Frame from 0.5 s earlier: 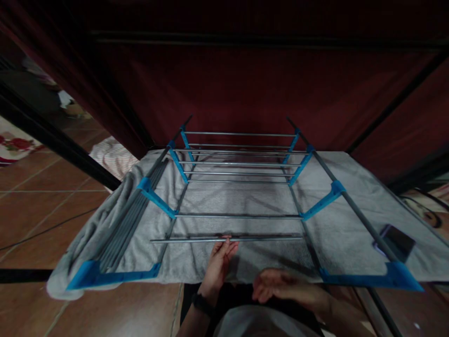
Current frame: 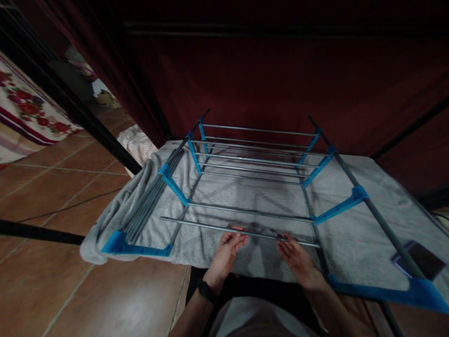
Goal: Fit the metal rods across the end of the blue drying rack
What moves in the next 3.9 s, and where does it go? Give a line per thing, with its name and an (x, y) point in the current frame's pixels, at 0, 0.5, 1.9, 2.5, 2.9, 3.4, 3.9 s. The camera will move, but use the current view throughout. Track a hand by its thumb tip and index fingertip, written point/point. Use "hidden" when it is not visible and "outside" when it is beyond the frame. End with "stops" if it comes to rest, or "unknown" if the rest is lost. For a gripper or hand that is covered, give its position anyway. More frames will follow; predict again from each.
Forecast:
silver metal rod: (237, 232) (240, 229) (247, 194) (248, 221) (241, 230) (242, 231) (249, 230)
left hand: (241, 234)/(240, 232) (232, 226)/(231, 222) (235, 218)/(237, 203) (234, 229)/(246, 222) (230, 237)/(243, 228) (228, 238)/(241, 231) (221, 233)/(230, 227)
right hand: (287, 240)/(287, 238) (291, 242)/(293, 243) (269, 249)/(267, 248) (282, 238)/(279, 233) (285, 235)/(285, 232) (285, 232)/(288, 232) (291, 233)/(293, 234)

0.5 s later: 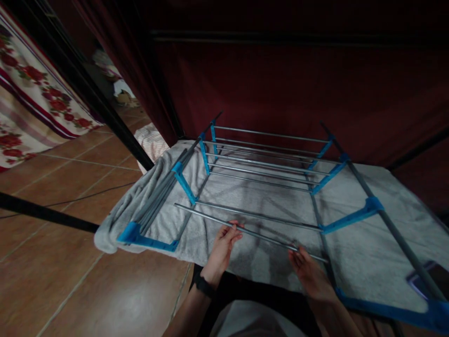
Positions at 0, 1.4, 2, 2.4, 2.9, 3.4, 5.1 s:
silver metal rod: (246, 231) (256, 197) (254, 223) (246, 232) (247, 234) (254, 234) (245, 227)
left hand: (238, 227)/(237, 224) (242, 220)/(246, 205) (240, 231)/(252, 225) (235, 239)/(249, 231) (233, 239)/(246, 234) (226, 234)/(235, 228) unknown
right hand: (297, 249)/(299, 250) (274, 254)/(272, 253) (288, 244)/(285, 239) (291, 241)/(291, 238) (291, 239)/(294, 238) (297, 240)/(299, 241) (306, 233)/(305, 235)

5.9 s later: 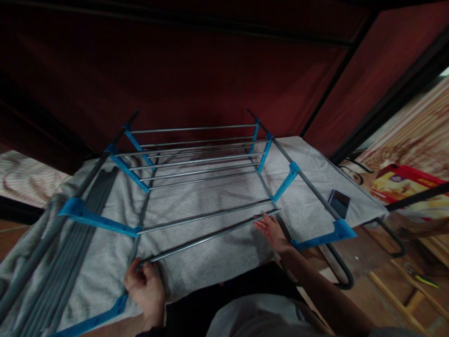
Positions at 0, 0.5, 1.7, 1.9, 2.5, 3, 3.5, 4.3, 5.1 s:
silver metal rod: (214, 236) (216, 236) (222, 237) (223, 236) (223, 235) (223, 236) (219, 236) stops
right hand: (263, 213)/(265, 219) (263, 216)/(264, 218) (264, 218)/(264, 218) (265, 219)/(264, 218) (265, 219)/(265, 220) (265, 219)/(265, 219) (266, 223)/(266, 222) (263, 223)/(261, 222) (261, 222)/(262, 224)

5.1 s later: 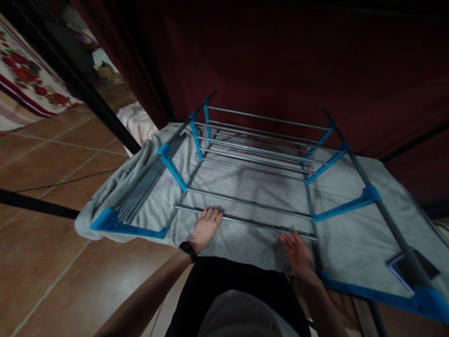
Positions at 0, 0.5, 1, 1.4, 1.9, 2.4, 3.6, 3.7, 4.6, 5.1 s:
left hand: (216, 219)/(222, 213) (216, 221)/(226, 213) (216, 220)/(223, 215) (216, 221)/(223, 216) (220, 218)/(227, 212) (218, 218)/(225, 212) (214, 217)/(214, 203) (209, 219)/(206, 205) (153, 246)/(156, 243) (151, 229)/(153, 229)
right hand: (292, 232)/(292, 234) (292, 232)/(291, 232) (292, 235)/(293, 237) (296, 235)/(295, 236) (298, 226)/(301, 230) (303, 228)/(304, 235) (300, 232)/(302, 234) stops

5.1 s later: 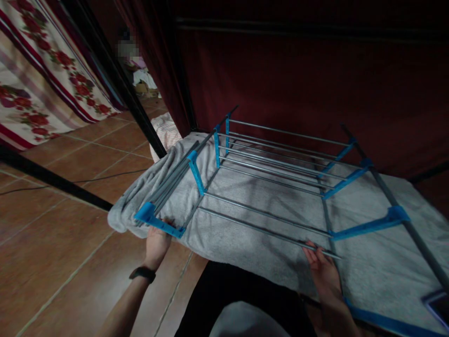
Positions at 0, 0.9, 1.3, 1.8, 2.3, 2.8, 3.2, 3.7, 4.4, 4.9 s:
silver metal rod: (264, 231) (263, 231) (264, 232) (263, 231) (262, 231) (263, 231) (263, 230) (263, 230) (259, 228) (253, 224)
left hand: (170, 227)/(171, 228) (171, 238)/(169, 240) (177, 236)/(173, 243) (173, 239)/(170, 247) (174, 242)/(172, 250) (230, 228)/(239, 220) (230, 225)/(238, 220) (231, 225)/(237, 220) (230, 224)/(236, 220) (226, 221)/(234, 216)

